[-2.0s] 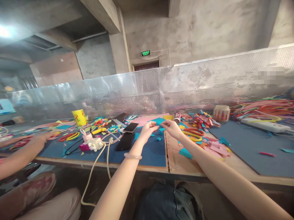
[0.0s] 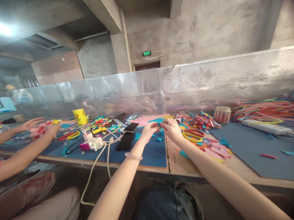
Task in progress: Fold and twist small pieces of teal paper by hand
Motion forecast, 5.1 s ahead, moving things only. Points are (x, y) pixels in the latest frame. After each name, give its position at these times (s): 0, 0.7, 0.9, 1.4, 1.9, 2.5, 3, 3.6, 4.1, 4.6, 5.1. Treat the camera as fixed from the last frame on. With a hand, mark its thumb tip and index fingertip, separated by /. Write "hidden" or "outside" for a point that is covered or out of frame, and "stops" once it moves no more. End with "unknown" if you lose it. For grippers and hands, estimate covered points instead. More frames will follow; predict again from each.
right hand: (162, 126)/(159, 124) (162, 126)/(160, 123) (162, 126)/(161, 124) (163, 125)/(161, 124) (163, 125)/(162, 125) (162, 125)/(162, 124) (163, 124)/(162, 124) (164, 124)/(162, 124) (162, 125)/(160, 124) (162, 125)/(161, 126) (164, 121)/(161, 123)

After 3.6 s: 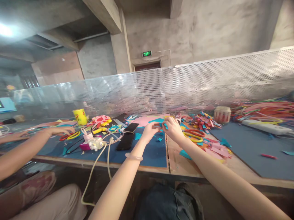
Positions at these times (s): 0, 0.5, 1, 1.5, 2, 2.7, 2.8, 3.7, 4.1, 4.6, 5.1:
left hand: (162, 128)/(162, 125) (160, 127)/(160, 125) (160, 127)/(157, 124) (160, 127)/(157, 124) (160, 128)/(158, 125) (159, 126)/(158, 125) (159, 126)/(158, 125) (159, 124)/(160, 124) (159, 125)/(159, 124) (159, 124)/(161, 123) (160, 128)/(158, 119)
right hand: (164, 124)/(163, 124) (162, 125)/(160, 124) (162, 125)/(161, 126) (164, 121)/(161, 123) (162, 125)/(161, 126) (165, 120)/(162, 126) (164, 122)/(162, 130) (162, 125)/(163, 130) (162, 125)/(162, 131) (160, 125)/(161, 130) (162, 125)/(160, 125)

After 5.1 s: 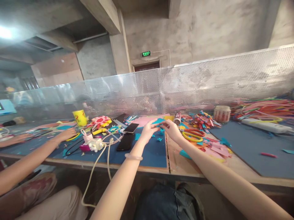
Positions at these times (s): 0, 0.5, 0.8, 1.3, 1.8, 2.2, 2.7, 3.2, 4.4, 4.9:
left hand: (160, 128)/(158, 119) (157, 122)/(159, 121) (162, 128)/(162, 125) (159, 125)/(159, 123) (159, 126)/(161, 123) (157, 125)/(159, 125) (157, 124)/(159, 125) (158, 123)/(159, 124) (156, 124)/(157, 124) (156, 125)/(156, 124)

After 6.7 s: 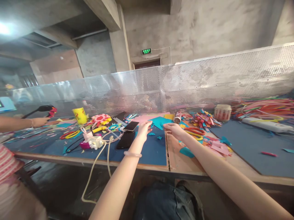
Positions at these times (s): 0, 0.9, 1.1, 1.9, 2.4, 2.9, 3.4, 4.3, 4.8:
small folded teal paper piece: (152, 125) (154, 124) (155, 124) (160, 126) (161, 126) (161, 126) (162, 125) (161, 126) (160, 126)
left hand: (152, 122)/(152, 122) (153, 122)/(152, 122) (153, 122)/(152, 122) (159, 127)/(159, 126) (160, 125)/(160, 126) (159, 123)/(160, 125) (159, 123)/(160, 124) (161, 128)/(159, 127) (160, 127)/(159, 126)
right hand: (164, 125)/(163, 127) (164, 126)/(163, 126) (162, 132)/(161, 132) (161, 124)/(161, 126) (161, 124)/(161, 126) (161, 124)/(162, 126) (164, 123)/(162, 126) (161, 125)/(161, 127) (161, 125)/(161, 127)

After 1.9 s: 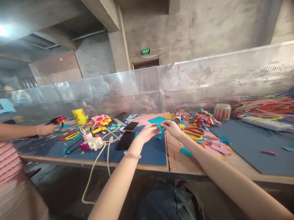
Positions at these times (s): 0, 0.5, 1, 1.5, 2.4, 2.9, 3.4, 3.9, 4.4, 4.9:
left hand: (159, 128)/(159, 126) (160, 125)/(160, 126) (158, 123)/(160, 126) (159, 124)/(160, 124) (161, 128)/(159, 127) (160, 127)/(159, 126) (155, 125)/(156, 117) (155, 124)/(159, 122) (155, 124)/(159, 122) (160, 125)/(160, 127)

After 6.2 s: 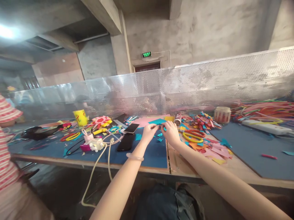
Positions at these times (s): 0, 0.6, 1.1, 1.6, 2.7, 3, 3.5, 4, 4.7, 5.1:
small folded teal paper piece: (162, 126) (161, 126) (160, 127) (160, 126) (160, 126) (161, 126) (161, 128) (160, 128) (161, 129) (162, 133)
left hand: (159, 126)/(161, 129) (159, 125)/(159, 128) (160, 126)/(159, 130) (158, 125)/(159, 130) (160, 126)/(160, 129) (160, 127)/(161, 130) (162, 128)/(162, 132) (160, 128)/(160, 132) (161, 128)/(161, 131) (145, 129)/(145, 130)
right hand: (162, 126)/(162, 126) (162, 127)/(160, 126) (162, 126)/(162, 128) (161, 127)/(159, 126) (161, 126)/(162, 129) (163, 124)/(162, 126) (161, 126)/(161, 129) (161, 128)/(163, 133) (161, 128)/(163, 132) (162, 132)/(166, 136)

